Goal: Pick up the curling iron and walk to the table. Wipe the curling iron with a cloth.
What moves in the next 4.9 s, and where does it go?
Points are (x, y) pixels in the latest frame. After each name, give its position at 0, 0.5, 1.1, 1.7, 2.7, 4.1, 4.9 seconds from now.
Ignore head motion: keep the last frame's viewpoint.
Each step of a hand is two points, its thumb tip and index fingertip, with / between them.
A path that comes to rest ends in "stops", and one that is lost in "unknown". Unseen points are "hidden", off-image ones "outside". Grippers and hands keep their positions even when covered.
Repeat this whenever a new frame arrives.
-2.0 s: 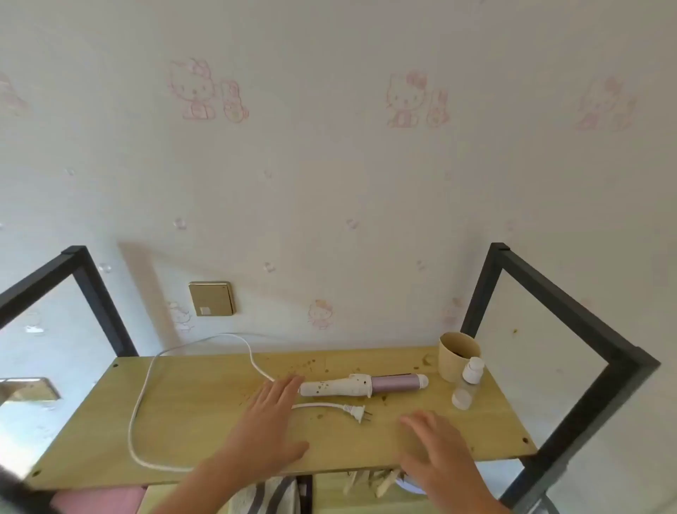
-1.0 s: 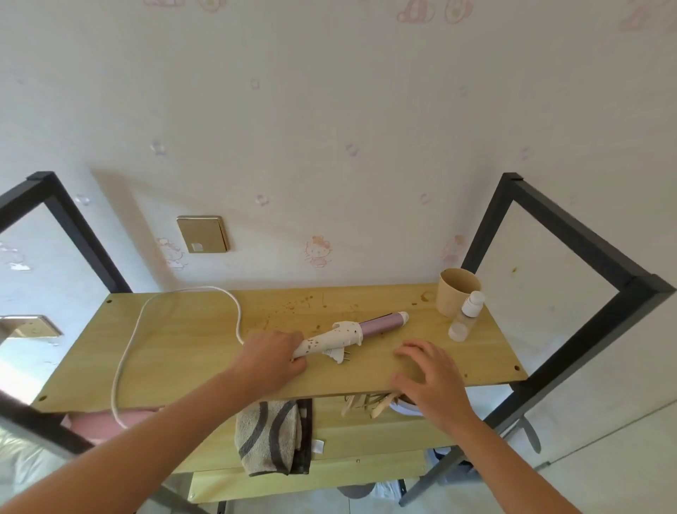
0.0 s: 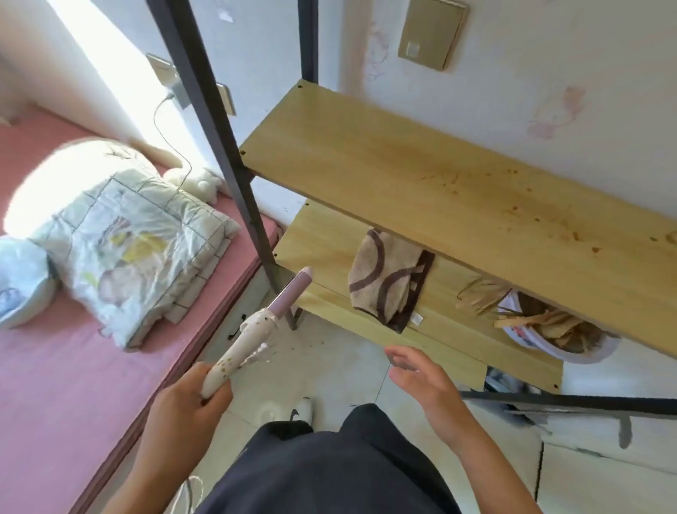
white and pink curling iron: (259, 326) (162, 472) outside hidden hidden hidden hidden
left hand: (223, 388)/(217, 396) outside outside unknown
right hand: (391, 369)/(383, 348) (352, 398)/(338, 379) outside outside unknown

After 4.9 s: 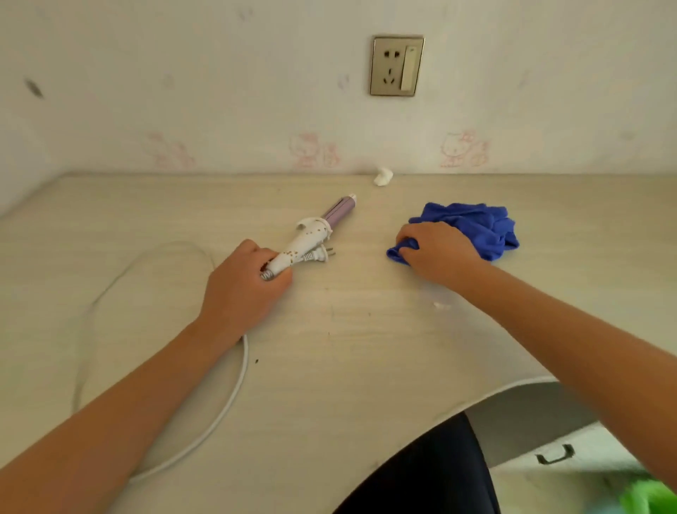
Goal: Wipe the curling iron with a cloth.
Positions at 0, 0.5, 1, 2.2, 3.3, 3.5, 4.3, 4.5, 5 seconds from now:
white and pink curling iron: (312, 235) (322, 237) (347, 195) (344, 171) (357, 164) (352, 170) (354, 174) (354, 178) (362, 175)
dark blue cloth: (465, 230) (456, 273) (412, 233) (357, 221) (361, 210) (349, 218) (351, 225) (366, 213) (369, 208)
left hand: (287, 267)/(286, 265) (291, 271)/(288, 268) (319, 236)/(319, 235) (336, 220)/(342, 202) (332, 213)/(343, 208) (319, 217)/(332, 221) (323, 223)/(324, 231) (324, 226)/(339, 230) (337, 197)/(348, 223)
right hand: (407, 245)/(400, 247) (410, 294)/(401, 257) (404, 184)/(397, 194) (329, 209)/(321, 196) (347, 183)/(341, 181) (331, 194)/(320, 185) (340, 202)/(332, 204) (363, 180)/(354, 180) (377, 172)/(365, 165)

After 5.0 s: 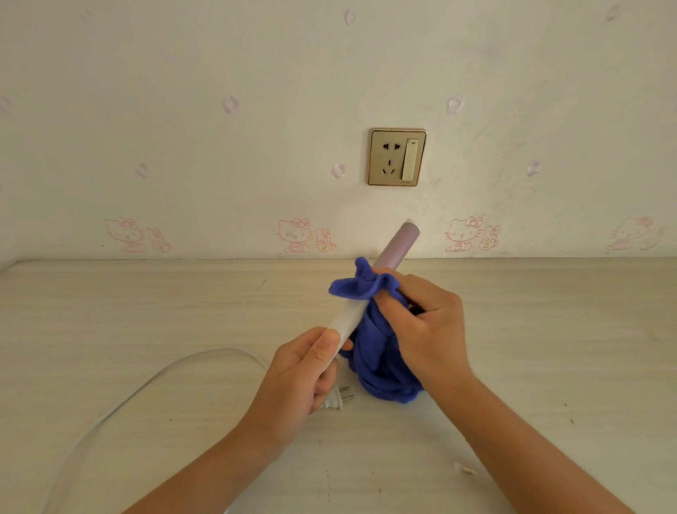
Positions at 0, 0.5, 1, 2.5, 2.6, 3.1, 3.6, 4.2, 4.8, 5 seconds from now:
white and pink curling iron: (364, 294) (361, 302) (351, 299) (325, 279) (328, 277) (348, 297) (334, 289) (333, 287) (334, 286) (328, 281)
dark blue cloth: (374, 337) (377, 338) (368, 342) (337, 352) (350, 356) (356, 351) (349, 355) (347, 354) (347, 359) (332, 364)
left hand: (333, 329)/(348, 351) (332, 339)/(347, 353) (328, 329)/(343, 362) (307, 298)/(328, 341) (310, 300)/(334, 344) (326, 320)/(328, 363) (315, 313)/(334, 359) (316, 320)/(332, 358) (313, 309)/(328, 371) (305, 302)/(324, 353)
right hand: (382, 288)/(369, 288) (384, 292)/(368, 282) (370, 307)/(356, 281) (337, 344)/(313, 318) (358, 321)/(337, 295) (360, 319)/(346, 297) (350, 329)/(334, 300) (334, 331)/(331, 319) (345, 332)/(333, 314) (336, 344)/(320, 327)

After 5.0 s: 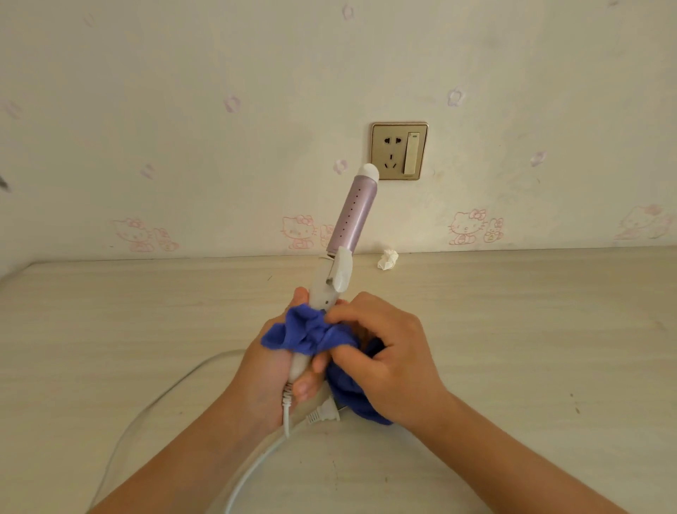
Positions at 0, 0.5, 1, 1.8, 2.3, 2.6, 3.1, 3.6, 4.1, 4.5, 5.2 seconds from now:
white and pink curling iron: (331, 276) (341, 287) (340, 289) (347, 303) (351, 303) (353, 313) (341, 310) (344, 313) (346, 316) (345, 315) (340, 311)
dark blue cloth: (336, 356) (373, 348) (358, 355) (367, 350) (374, 340) (399, 328) (375, 337) (394, 325) (407, 318) (408, 317) (376, 338)
left hand: (308, 296)/(328, 346) (322, 300)/(331, 346) (320, 304)/(335, 354) (332, 320)/(338, 339) (331, 315)/(329, 350) (351, 332)/(348, 330) (353, 338)/(328, 323) (345, 331)/(333, 328) (340, 329)/(338, 320) (346, 340)/(328, 324) (337, 342)/(325, 297)
right hand: (340, 337)/(324, 321) (379, 304)/(366, 289) (358, 323)/(339, 308) (371, 314)/(353, 296) (370, 309)/(348, 287) (403, 284)/(383, 261) (379, 298)/(356, 277) (408, 278)/(387, 257) (422, 268)/(407, 248) (424, 268)/(409, 246) (377, 302)/(352, 281)

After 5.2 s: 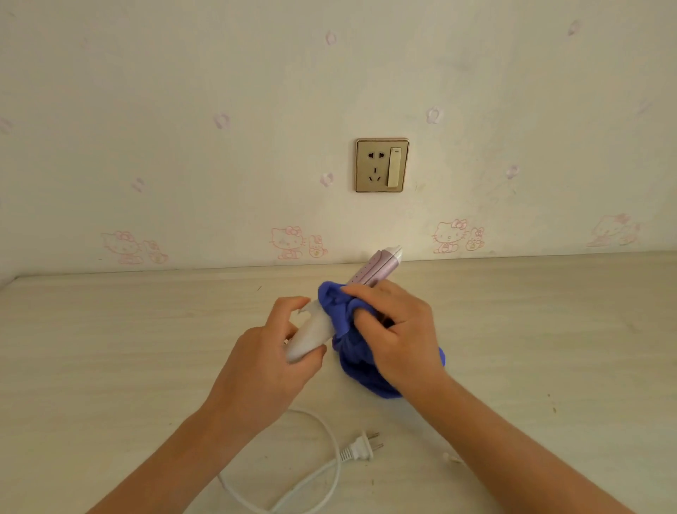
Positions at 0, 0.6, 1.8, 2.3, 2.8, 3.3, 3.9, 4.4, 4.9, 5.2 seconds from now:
white and pink curling iron: (327, 318) (333, 324) (327, 327) (328, 323) (334, 329) (321, 334) (317, 326) (336, 342) (327, 329) (323, 331)
dark blue cloth: (362, 343) (392, 323) (386, 329) (389, 327) (388, 331) (372, 338) (358, 344) (402, 324) (373, 339) (369, 343)
left hand: (325, 348)/(312, 305) (333, 351)/(317, 305) (333, 352)/(321, 337) (328, 342)/(325, 322) (330, 335)/(340, 331) (318, 335)/(330, 340) (325, 331)/(328, 339) (331, 343)/(352, 349) (321, 333)/(341, 346) (324, 327)/(335, 346)
right hand: (362, 309)/(338, 289) (406, 274)/(390, 253) (398, 280)/(381, 259) (401, 278)/(387, 256) (397, 281)/(379, 261) (380, 295)/(360, 275) (362, 305)/(339, 284) (423, 265)/(407, 244) (368, 296)/(353, 274) (364, 295)/(363, 288)

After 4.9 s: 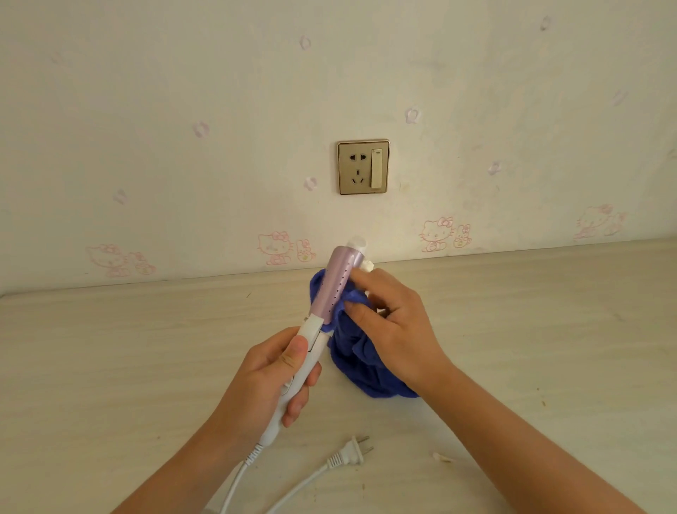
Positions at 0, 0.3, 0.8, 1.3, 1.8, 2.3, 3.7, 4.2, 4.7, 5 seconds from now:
white and pink curling iron: (311, 335) (308, 337) (307, 336) (321, 343) (308, 342) (307, 340) (318, 364) (318, 361) (316, 362) (288, 346)
dark blue cloth: (359, 342) (355, 346) (345, 354) (361, 350) (347, 352) (348, 354) (368, 351) (370, 351) (372, 348) (368, 345)
left hand: (305, 339)/(326, 351) (308, 333)/(321, 351) (304, 334)/(323, 354) (316, 345)/(333, 367) (305, 343)/(327, 357) (306, 337)/(325, 357) (318, 364)/(332, 370) (314, 362)/(329, 380) (303, 359)/(332, 375) (272, 333)/(312, 360)
right hand: (352, 299)/(336, 278) (348, 298)/(347, 291) (331, 313)/(320, 286) (363, 290)/(361, 271) (340, 312)/(333, 302) (340, 314)/(338, 307) (368, 293)/(360, 287) (370, 293)/(361, 285) (382, 283)/(374, 280) (384, 279)/(381, 279)

